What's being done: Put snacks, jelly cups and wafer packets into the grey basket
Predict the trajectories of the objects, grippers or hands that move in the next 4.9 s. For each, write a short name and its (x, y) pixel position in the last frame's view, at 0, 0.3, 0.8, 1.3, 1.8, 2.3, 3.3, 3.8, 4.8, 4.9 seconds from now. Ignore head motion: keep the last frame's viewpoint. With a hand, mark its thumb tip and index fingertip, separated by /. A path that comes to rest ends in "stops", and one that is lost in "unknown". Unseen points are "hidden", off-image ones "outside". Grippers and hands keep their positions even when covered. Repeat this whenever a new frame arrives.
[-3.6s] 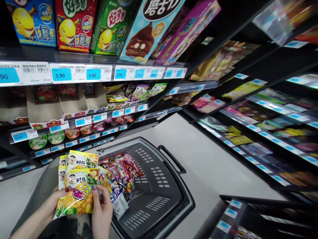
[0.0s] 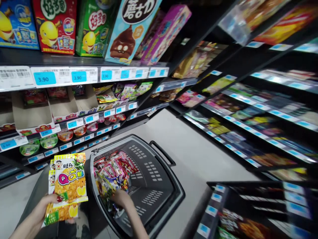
yellow pineapple gummy packet: hidden (79, 187) (131, 211) (134, 197) (108, 189) (106, 184) hidden hidden hidden hidden
yellow pineapple gummy packet: hidden hidden hidden hidden hidden hidden (126, 195) (129, 183) (134, 188) (124, 188)
yellow QQ gummy packet stack: (67, 186) (64, 202) (68, 201) (64, 199) (59, 196) (62, 194) (64, 176) stops
left hand: (63, 199)/(71, 184) (70, 207)/(79, 188) (68, 205)/(73, 188) (68, 203)/(67, 188) (62, 199)/(64, 188) (60, 193)/(70, 185) (63, 180)/(65, 173) (65, 177)/(65, 171) (63, 179)/(64, 174) (63, 178)/(64, 174)
right hand: (109, 188)/(114, 192) (93, 188)/(95, 181) (116, 192)/(107, 196) (123, 184)/(119, 185) (110, 194)/(112, 185) (110, 188)/(112, 191) (113, 179)/(109, 183) (114, 173)/(115, 175) (126, 172)/(118, 175) (132, 177)/(124, 177)

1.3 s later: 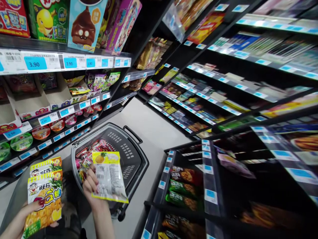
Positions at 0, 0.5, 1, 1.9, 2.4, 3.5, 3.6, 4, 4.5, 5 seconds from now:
yellow pineapple gummy packet: (108, 177) (91, 176) (88, 173) hidden hidden hidden hidden hidden hidden hidden
yellow pineapple gummy packet: hidden hidden hidden (99, 177) (101, 166) (107, 169) (100, 171) (97, 171) (86, 168) (86, 168)
yellow QQ gummy packet stack: (45, 198) (39, 196) (42, 193) (42, 175) (44, 172) (43, 174) (42, 174) (45, 172) (54, 174) (63, 175)
left hand: (47, 201)/(48, 187) (42, 198)/(45, 187) (38, 193)/(50, 182) (41, 180)/(44, 172) (43, 176)/(45, 171) (41, 178)/(44, 174) (40, 178)/(44, 174) (43, 175)/(45, 171) (48, 175)/(58, 177) (58, 173)/(61, 177)
right hand: (99, 168)/(96, 170) (92, 180)/(94, 172) (92, 175)/(94, 177) (90, 166)/(86, 170) (90, 160)/(91, 162) (101, 157)/(95, 162) (107, 160)/(101, 162) (100, 179)/(99, 179) (94, 171)/(93, 176) (69, 171)/(68, 169)

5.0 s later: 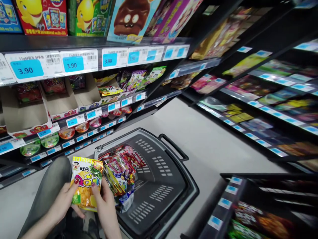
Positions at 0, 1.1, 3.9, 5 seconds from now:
yellow QQ gummy packet stack: (86, 183) (131, 193) hidden hidden
yellow pineapple gummy packet: (111, 90) (111, 90) (111, 156) (87, 176)
yellow pineapple gummy packet: hidden hidden (100, 154) (80, 176)
left hand: (81, 180)/(84, 184) (65, 180)/(62, 167) (65, 159)/(83, 151) (77, 173)/(81, 173)
right hand: (93, 183)/(92, 177) (116, 178)/(119, 184) (125, 140)/(120, 144) (95, 170)/(94, 170)

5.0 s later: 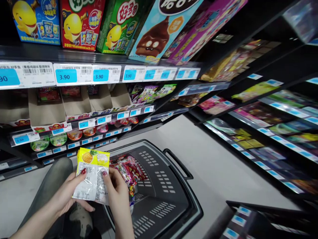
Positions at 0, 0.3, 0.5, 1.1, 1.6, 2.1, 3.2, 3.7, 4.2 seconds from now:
yellow pineapple gummy packet: (95, 177) (95, 176) (95, 176) (126, 176) (117, 187) (121, 187) hidden hidden hidden
yellow pineapple gummy packet: (88, 175) (88, 175) (88, 174) (89, 169) (81, 170) (93, 180) (119, 193) (118, 191) (117, 189)
left hand: (87, 172)/(89, 173) (85, 171)/(88, 173) (86, 171)/(89, 172) (89, 172)/(90, 167) (81, 173)/(80, 169) (87, 177)/(87, 174) (66, 179)/(65, 166) (67, 178)/(66, 166) (70, 178)/(69, 165)
right hand: (104, 171)/(102, 172) (103, 171)/(101, 172) (104, 171)/(102, 171) (131, 183)/(128, 178) (114, 194)/(115, 198) (104, 183)/(99, 178) (117, 198)/(123, 201) (120, 188)/(121, 187) (116, 187)/(118, 182)

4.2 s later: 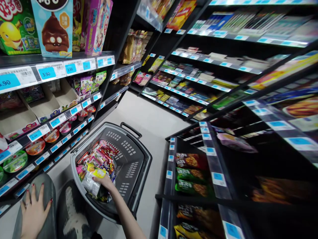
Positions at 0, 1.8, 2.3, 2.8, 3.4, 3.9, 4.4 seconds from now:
yellow pineapple gummy packet: (94, 179) (93, 167) (87, 164) (84, 161) (86, 164) stops
right hand: (93, 178)/(95, 172) (97, 155)/(97, 156) (84, 166)/(93, 160) (86, 159)/(86, 155) (94, 167)/(97, 165) (99, 173)/(98, 168) (114, 172)/(110, 172)

